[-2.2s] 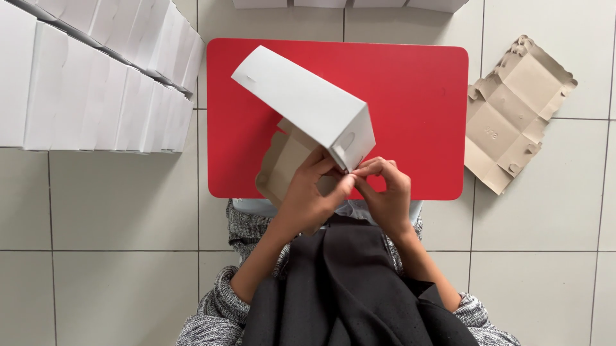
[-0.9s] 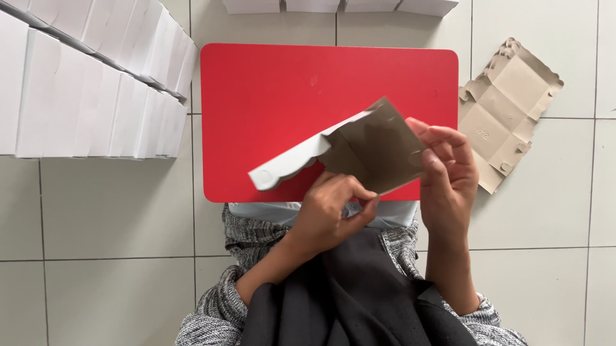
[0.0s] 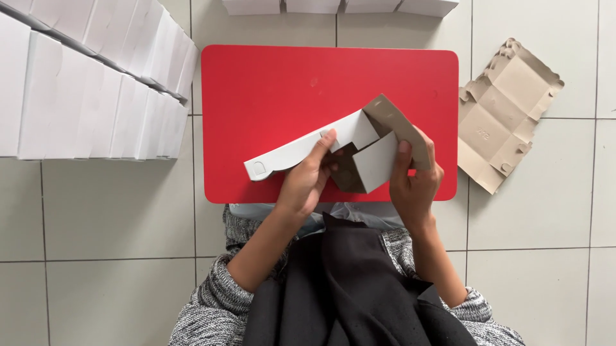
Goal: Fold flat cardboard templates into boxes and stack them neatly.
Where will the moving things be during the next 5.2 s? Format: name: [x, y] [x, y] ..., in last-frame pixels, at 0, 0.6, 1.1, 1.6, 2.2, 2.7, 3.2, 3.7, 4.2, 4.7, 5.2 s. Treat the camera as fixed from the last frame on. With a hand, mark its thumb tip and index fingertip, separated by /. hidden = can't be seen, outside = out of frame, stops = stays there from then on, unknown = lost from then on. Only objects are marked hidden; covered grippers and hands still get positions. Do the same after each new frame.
white cardboard box: [356, 149] [331, 154] [319, 154] [322, 152] [334, 143] [324, 147] [329, 141] [334, 135] [330, 133] [327, 144] [340, 179]
left hand: [336, 130]/[334, 135] [335, 151]/[329, 143] [329, 143]/[320, 137] [338, 146]/[334, 145] [356, 171]/[362, 175] [354, 171]/[356, 175] [356, 171]/[356, 172] [354, 169]/[355, 172] [350, 166]/[352, 169] [286, 177]/[288, 172] [219, 149]/[263, 137]
right hand: [408, 145]/[410, 128] [341, 162]/[357, 145] [349, 148]/[349, 146] [336, 151]/[332, 146] [346, 145]/[349, 119] [347, 170]/[357, 137] [372, 165]/[374, 168] [370, 164]/[375, 174] [356, 170]/[363, 174] [383, 152]/[393, 134] [413, 131]/[404, 131]

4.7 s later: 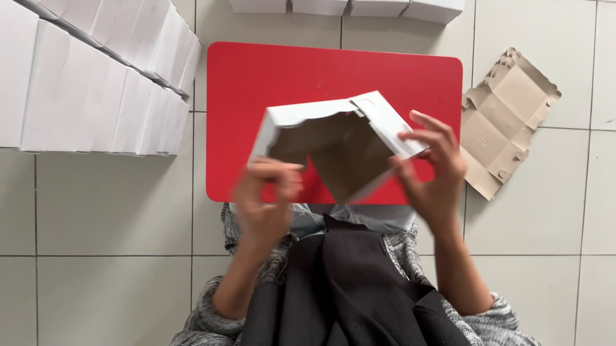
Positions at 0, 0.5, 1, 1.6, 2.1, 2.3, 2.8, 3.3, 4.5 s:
white cardboard box: [342, 142] [347, 177] [357, 187] [345, 166] [330, 147] [326, 145] [300, 61] outside outside
left hand: [297, 175]/[297, 170] [226, 144]/[269, 134] [345, 171]/[358, 160] [332, 167]/[340, 146] [339, 191]/[347, 132] [332, 185]/[299, 127] [281, 92]/[257, 76] outside [311, 11]/outside
right hand: [392, 153]/[402, 135] [422, 133]/[412, 133] [366, 158]/[379, 127] [353, 215]/[346, 177] [368, 152]/[384, 127] [358, 155]/[368, 136] [330, 79]/[335, 72] outside [453, 14]/[471, 7]

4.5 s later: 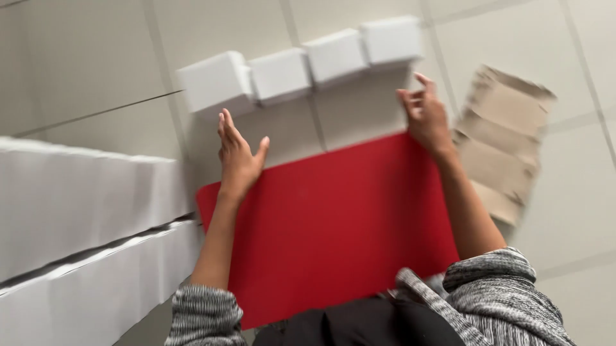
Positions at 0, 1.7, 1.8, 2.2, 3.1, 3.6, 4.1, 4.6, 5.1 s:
white and brown cardboard box template: [501, 144] outside outside [354, 222] [330, 227] [337, 233] stops
left hand: [266, 140]/[224, 111] [458, 205]/[458, 202] [495, 179]/[493, 173] [312, 197]/[310, 175] [316, 315]/[324, 300] [302, 284]/[266, 267] [303, 247]/[281, 233] [310, 243]/[306, 221] [324, 236]/[311, 212]
right hand: [399, 94]/[415, 78] outside outside [418, 317]/[409, 315] [380, 303]/[363, 283] [383, 256]/[397, 234] [353, 243]/[351, 212] [316, 227]/[319, 207] [338, 228]/[339, 204]

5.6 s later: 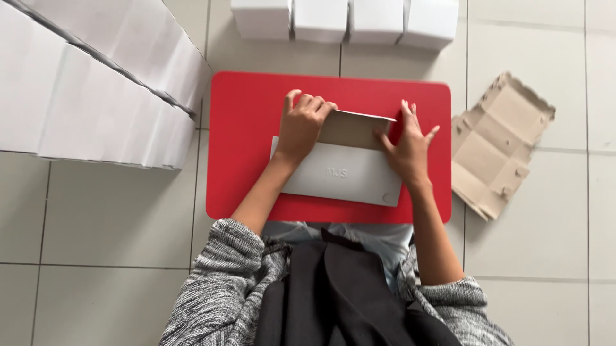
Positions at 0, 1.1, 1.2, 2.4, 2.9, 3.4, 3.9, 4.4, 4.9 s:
white and brown cardboard box template: [339, 159] [314, 152] [309, 150] [310, 147] [305, 149] [301, 146] [320, 149] [315, 172] [301, 165]
left hand: [331, 113]/[333, 110] [358, 173]/[365, 167] [355, 180]/[363, 170] [350, 179]/[347, 178] [345, 179]/[346, 172] [352, 181]/[349, 170] [320, 200]/[323, 204] [230, 178]/[262, 143] [335, 205]/[331, 193]
right hand: [375, 134]/[397, 108] [370, 180]/[375, 185] [369, 179]/[372, 188] [358, 173]/[362, 187] [352, 181]/[354, 184] [344, 183]/[356, 178] [417, 138]/[416, 105] [386, 167]/[387, 162] [351, 199]/[354, 192]

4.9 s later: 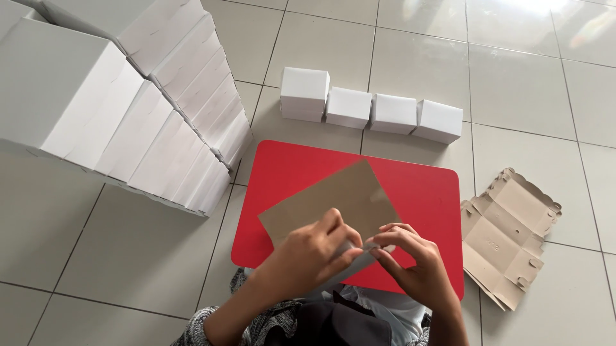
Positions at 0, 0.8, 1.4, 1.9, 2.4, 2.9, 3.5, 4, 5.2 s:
white and brown cardboard box template: [332, 216] [325, 207] [341, 206] [340, 209] [349, 200] [347, 198] [332, 199] [312, 199] [319, 206]
left hand: [360, 252]/[356, 242] [367, 249]/[356, 234] [375, 253]/[366, 235] [379, 272]/[377, 256] [322, 287]/[329, 235] [351, 251]/[361, 228] [358, 251]/[352, 218] [344, 239]/[336, 239] [350, 250]/[358, 239]
right hand: [372, 252]/[375, 246] [381, 238]/[380, 242] [381, 231]/[381, 236] [374, 262]/[377, 227] [334, 268]/[336, 247] [425, 210]/[435, 201] [372, 234]/[384, 222] [366, 253]/[376, 245] [362, 238]/[364, 242]

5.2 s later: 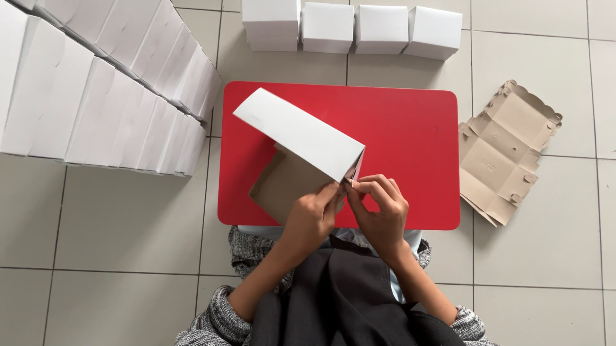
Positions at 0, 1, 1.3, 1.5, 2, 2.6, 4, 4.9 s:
white and brown cardboard box template: [298, 154] [294, 150] [286, 145] [282, 165] [286, 165] [295, 153] [350, 179] [338, 180]
left hand: [339, 197]/[346, 184] [324, 190]/[328, 176] [323, 182]/[322, 175] [317, 182]/[318, 187] [319, 178]/[321, 181] [341, 186]/[340, 173] [383, 257]/[388, 211] [303, 147]/[345, 155]
right hand: [350, 184]/[353, 188] [345, 185]/[348, 182] [339, 191]/[339, 190] [338, 190]/[337, 186] [343, 187]/[341, 186] [343, 182]/[342, 184] [390, 199]/[389, 153] [385, 178]/[376, 157]

